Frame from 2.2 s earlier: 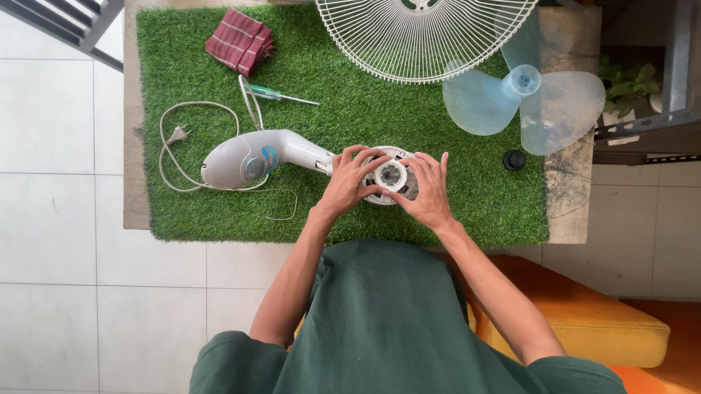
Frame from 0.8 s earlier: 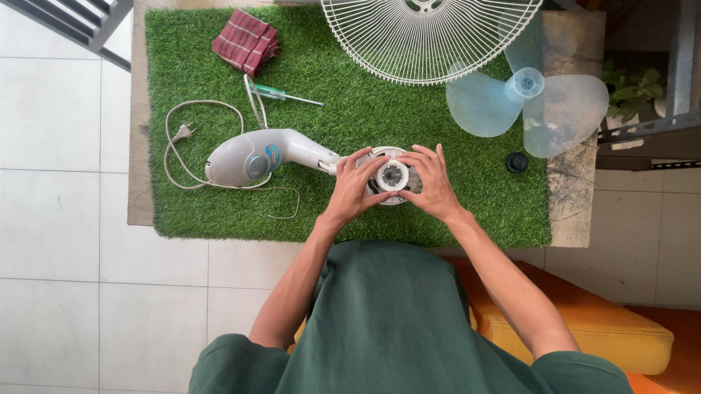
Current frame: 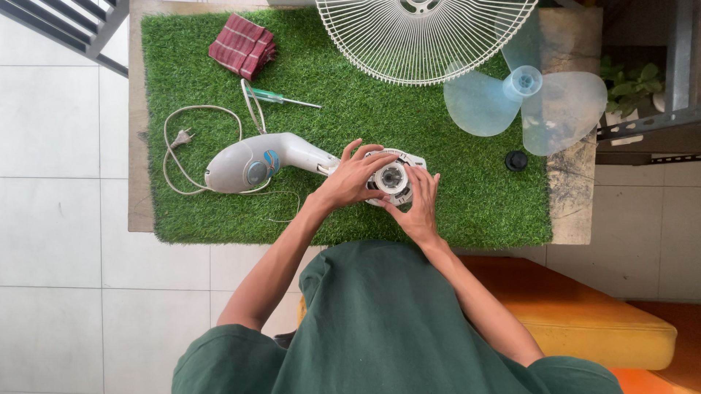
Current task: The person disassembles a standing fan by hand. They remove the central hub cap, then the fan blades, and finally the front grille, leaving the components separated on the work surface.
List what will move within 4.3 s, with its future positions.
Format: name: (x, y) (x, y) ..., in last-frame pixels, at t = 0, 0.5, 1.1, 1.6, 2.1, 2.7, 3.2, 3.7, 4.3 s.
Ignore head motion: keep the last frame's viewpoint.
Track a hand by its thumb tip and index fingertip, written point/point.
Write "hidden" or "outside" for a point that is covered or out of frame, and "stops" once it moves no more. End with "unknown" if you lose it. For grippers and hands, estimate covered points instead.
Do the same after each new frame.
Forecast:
left hand: (387, 203)/(396, 155) (381, 200)/(406, 162) (387, 201)/(399, 159) (395, 199)/(390, 156) (402, 195)/(379, 160) (381, 198)/(397, 153) (385, 198)/(398, 155) (394, 198)/(387, 157) (404, 195)/(376, 161)
right hand: (381, 203)/(406, 167) (391, 197)/(409, 168) (396, 196)/(404, 164) (401, 193)/(396, 160) (402, 190)/(400, 160) (394, 195)/(406, 166) (397, 194)/(402, 164) (403, 193)/(399, 163) (406, 181)/(403, 160)

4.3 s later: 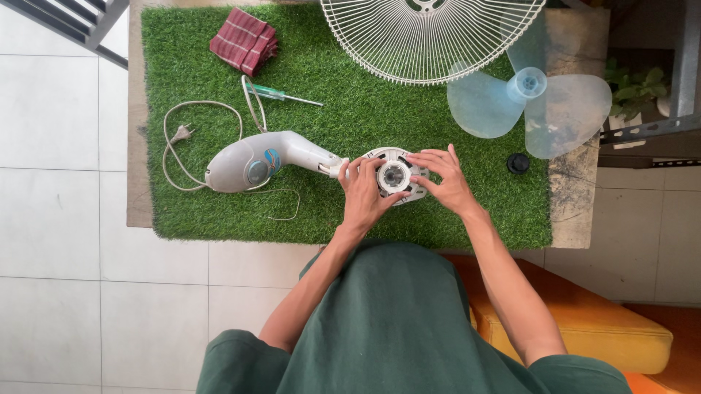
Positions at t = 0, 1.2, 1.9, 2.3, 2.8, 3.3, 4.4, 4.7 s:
left hand: (408, 196)/(380, 162) (389, 195)/(399, 156) (401, 194)/(383, 159) (401, 197)/(384, 158) (389, 199)/(405, 151) (397, 197)/(398, 155) (403, 195)/(380, 160) (389, 200)/(383, 157)
right hand: (410, 182)/(407, 161) (390, 196)/(409, 156) (400, 194)/(407, 141) (399, 194)/(406, 148) (381, 192)/(409, 159) (389, 193)/(403, 159) (400, 186)/(401, 159) (391, 192)/(406, 161)

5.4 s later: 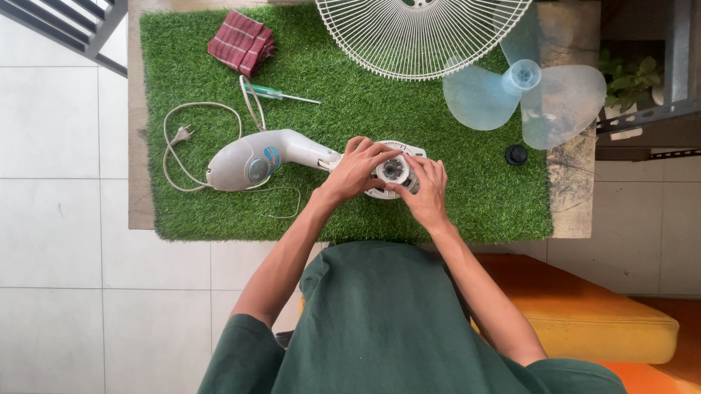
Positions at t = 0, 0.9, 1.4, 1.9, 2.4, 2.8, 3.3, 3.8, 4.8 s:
left hand: (390, 191)/(400, 149) (395, 188)/(379, 153) (386, 194)/(382, 151) (384, 188)/(386, 150) (390, 187)/(378, 152) (393, 190)/(375, 154) (394, 197)/(379, 151) (393, 199)/(381, 149) (397, 197)/(376, 152)
right hand: (386, 188)/(405, 156) (391, 190)/(393, 152) (385, 191)/(401, 157) (390, 189)/(399, 158) (394, 184)/(402, 162) (398, 181)/(401, 162) (385, 194)/(402, 157) stops

